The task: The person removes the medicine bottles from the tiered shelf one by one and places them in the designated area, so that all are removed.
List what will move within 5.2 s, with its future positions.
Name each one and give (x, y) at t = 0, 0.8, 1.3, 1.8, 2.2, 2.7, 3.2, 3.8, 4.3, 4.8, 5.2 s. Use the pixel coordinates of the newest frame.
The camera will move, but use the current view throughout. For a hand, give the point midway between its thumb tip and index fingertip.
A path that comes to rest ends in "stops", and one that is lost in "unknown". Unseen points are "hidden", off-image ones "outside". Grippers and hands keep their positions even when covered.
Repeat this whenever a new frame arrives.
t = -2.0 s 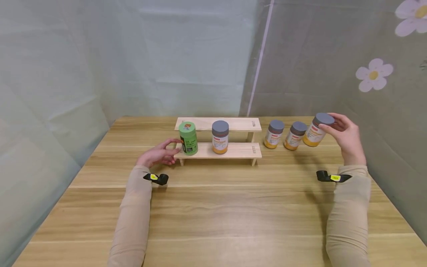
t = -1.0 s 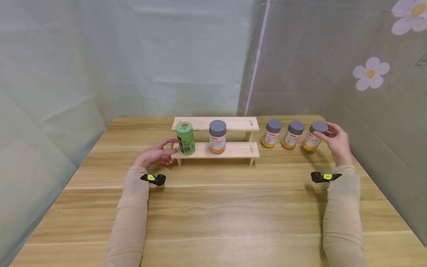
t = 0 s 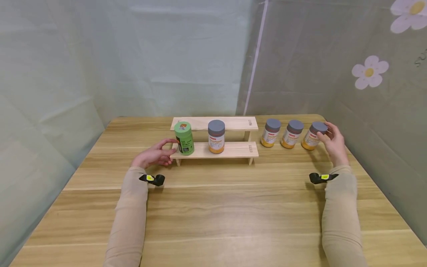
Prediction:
right hand: (316, 125) (313, 124) (312, 123) (316, 118) (315, 111) (299, 109) (282, 111) (257, 117) (240, 122) (227, 124) (219, 124)

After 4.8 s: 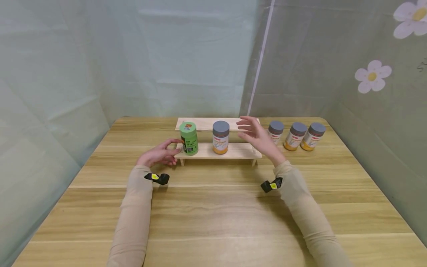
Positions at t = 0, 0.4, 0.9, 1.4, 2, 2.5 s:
right hand: (232, 125) (224, 125) (218, 125) (214, 126) stops

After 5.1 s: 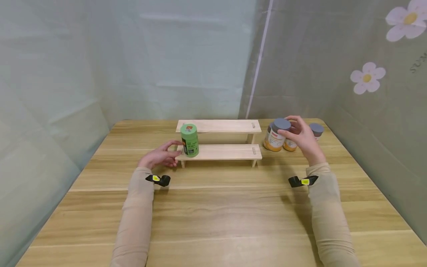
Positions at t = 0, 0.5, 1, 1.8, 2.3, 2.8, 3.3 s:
white and orange bottle with gray cap: (278, 135) (279, 139) (277, 143) (278, 148) stops
right hand: (275, 125) (277, 129) (274, 135) (274, 138) (276, 138) (277, 136) (278, 131)

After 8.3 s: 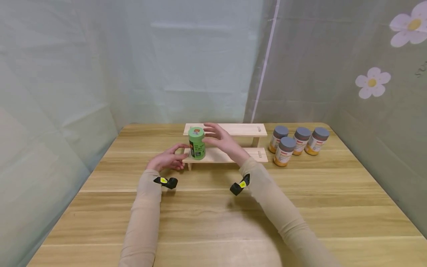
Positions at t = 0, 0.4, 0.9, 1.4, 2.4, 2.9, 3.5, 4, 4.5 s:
green bottle: (197, 143) (196, 143) (196, 144) (198, 145) (209, 148) (221, 143) (238, 144) (249, 144) (262, 141)
right hand: (196, 131) (191, 135) (188, 136) (191, 137) (202, 139) (216, 133) (232, 134) (244, 134) (259, 130)

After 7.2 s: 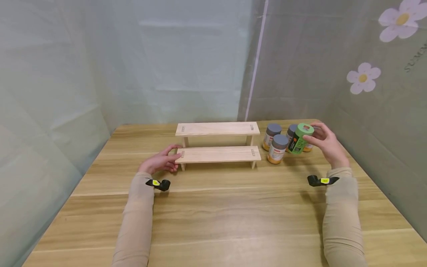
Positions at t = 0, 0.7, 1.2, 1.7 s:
green bottle: (301, 139) (297, 148) (296, 152) (295, 153)
right hand: (300, 132) (295, 140) (294, 143) (293, 145)

